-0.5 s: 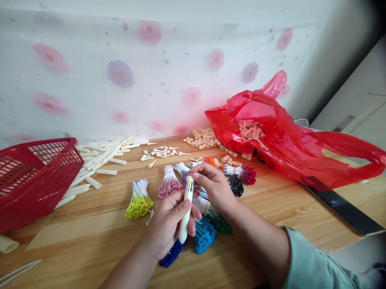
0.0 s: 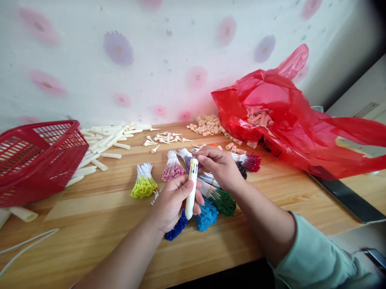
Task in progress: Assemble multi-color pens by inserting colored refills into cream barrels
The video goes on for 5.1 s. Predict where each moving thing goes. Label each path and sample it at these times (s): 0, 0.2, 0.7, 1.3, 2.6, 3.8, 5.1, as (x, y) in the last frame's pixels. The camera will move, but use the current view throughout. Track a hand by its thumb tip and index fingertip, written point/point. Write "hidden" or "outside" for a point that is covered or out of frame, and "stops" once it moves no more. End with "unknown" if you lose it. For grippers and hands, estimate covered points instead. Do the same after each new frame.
assembled cream multi-color pen: (192, 189) (192, 190) (189, 188) (187, 188) (187, 200) (183, 197) (181, 195)
left hand: (196, 179)/(200, 186) (197, 180)/(197, 185) (197, 181)/(195, 187) (194, 179)/(193, 186) (192, 190)/(196, 202) (186, 177)/(196, 193) (180, 173)/(191, 188)
right hand: (198, 156)/(194, 158) (195, 159)/(192, 161) (194, 171)/(196, 156) (197, 159)/(193, 152) (205, 171)/(218, 180) (195, 168)/(196, 162) (194, 167)/(187, 161)

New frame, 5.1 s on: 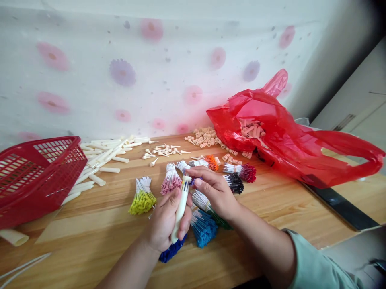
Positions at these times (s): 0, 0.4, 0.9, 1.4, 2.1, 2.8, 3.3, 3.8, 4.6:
assembled cream multi-color pen: (181, 209) (235, 172) hidden hidden hidden (135, 170) stops
cream slotted pen barrel: (121, 159) (121, 159) (121, 159) (121, 159) (121, 159) (177, 182) (179, 172) (184, 173) (192, 183)
left hand: (180, 186)/(191, 202) (183, 187)/(189, 194) (160, 177)/(163, 180) (170, 183)/(174, 192) (153, 186)/(162, 192) (157, 179)/(163, 182) (158, 177)/(163, 168) (168, 184)/(173, 173) (182, 197)/(177, 209)
right hand: (194, 181)/(187, 175) (241, 153)/(242, 149) (227, 142)/(225, 139) (186, 153)/(186, 150) (120, 169)/(121, 165) unknown

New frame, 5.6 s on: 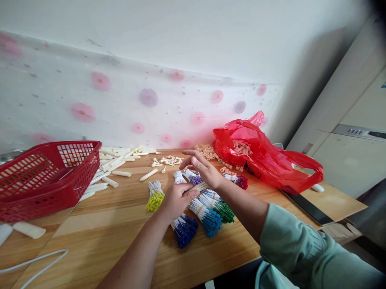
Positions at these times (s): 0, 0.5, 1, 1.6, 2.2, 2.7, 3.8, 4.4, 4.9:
cream slotted pen barrel: (197, 189) (199, 192) (190, 196) hidden hidden hidden (158, 183) (159, 184) (174, 185)
yellow pen refill: hidden hidden hidden hidden hidden hidden hidden (164, 191) (187, 185)
left hand: (198, 190)/(193, 201) (202, 196)/(198, 205) (203, 191)/(202, 197) (210, 178)/(206, 180) (192, 175)/(188, 176) (173, 167)/(168, 171) (159, 187)/(154, 186) (158, 189)/(155, 188) (177, 179)/(173, 182)
right hand: (190, 159)/(182, 154) (193, 161)/(183, 162) (199, 189)/(197, 189) (207, 178)/(206, 174) (192, 173)/(189, 169) (175, 165)/(176, 167) (165, 188)/(168, 193) (169, 192)/(173, 191) (199, 184)/(200, 188)

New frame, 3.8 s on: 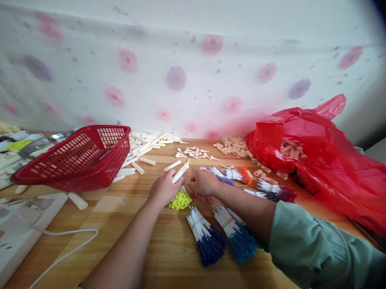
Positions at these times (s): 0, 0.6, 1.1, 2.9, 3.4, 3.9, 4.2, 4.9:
cream slotted pen barrel: (180, 172) (181, 173) (205, 180) (228, 208) (228, 208) (231, 211) (231, 208) (230, 193)
yellow pen refill: hidden (188, 188) (215, 189) hidden (282, 205) (278, 204) (275, 204) (234, 193)
left hand: (182, 181)/(178, 179) (181, 183)/(178, 181) (204, 182)/(199, 184) (230, 209)/(230, 200) (231, 211)/(231, 200) (233, 213)/(234, 201) (233, 212)/(234, 199) (225, 197)/(226, 187)
right hand: (188, 184)/(192, 189) (193, 190)/(197, 189) (230, 191)/(231, 196) unknown

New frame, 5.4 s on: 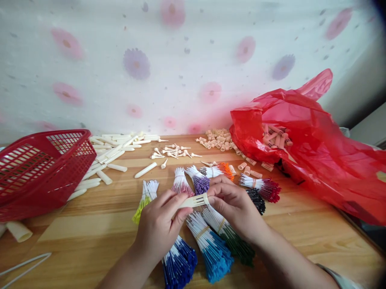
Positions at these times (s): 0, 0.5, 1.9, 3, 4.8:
cream slotted pen barrel: (193, 201) (192, 198) (190, 204) (188, 216) (182, 221)
yellow pen refill: (194, 201) (193, 198) (190, 204) (189, 217) hidden
pink pen refill: hidden hidden hidden (194, 195) (203, 236)
left hand: (189, 206)/(190, 196) (188, 203)/(188, 194) (179, 204)/(186, 200) (187, 201)/(191, 202) (191, 204)/(196, 202)
right hand: (208, 197)/(207, 202) (204, 193)/(206, 197) (190, 189)/(193, 183) (203, 196)/(201, 190) (214, 257)/(200, 262)

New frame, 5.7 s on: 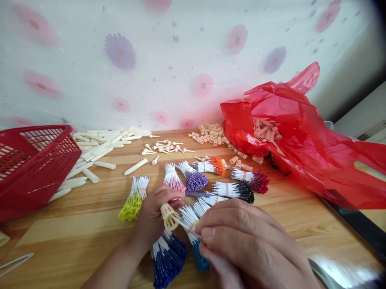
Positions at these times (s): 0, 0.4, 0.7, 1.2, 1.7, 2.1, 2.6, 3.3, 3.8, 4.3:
cream slotted pen barrel: (169, 216) (169, 218) (171, 219) (178, 209) (179, 203) (178, 204) (143, 177) (155, 208) (166, 211) (170, 214)
yellow pen refill: hidden hidden hidden (179, 210) (181, 204) (182, 206) (171, 207) (154, 209) (166, 212) (170, 216)
pink pen refill: (188, 229) (188, 229) (190, 229) (189, 208) (183, 202) (182, 204) (173, 205) (158, 208) (168, 211) (172, 214)
blue-gray metal tweezers: (198, 193) (198, 193) (198, 193) (198, 193) (198, 193) (198, 193) (200, 191) (203, 188) (228, 240) (226, 240)
left hand: (181, 200)/(187, 198) (182, 201)/(188, 200) (182, 201)/(188, 200) (175, 218)/(178, 187) (178, 211)/(175, 198) (179, 212)/(176, 198) (132, 185)/(152, 188) (140, 220)/(163, 217) (163, 211)/(171, 216) (168, 215)/(172, 218)
right hand: (200, 250)/(185, 259) (200, 249)/(191, 255) (200, 247)/(191, 252) (202, 210)/(193, 208) (198, 202)/(195, 203) (196, 205)/(195, 210) (197, 207)/(197, 211) (208, 189)/(203, 192) (201, 240)/(200, 232) (200, 236)/(199, 231)

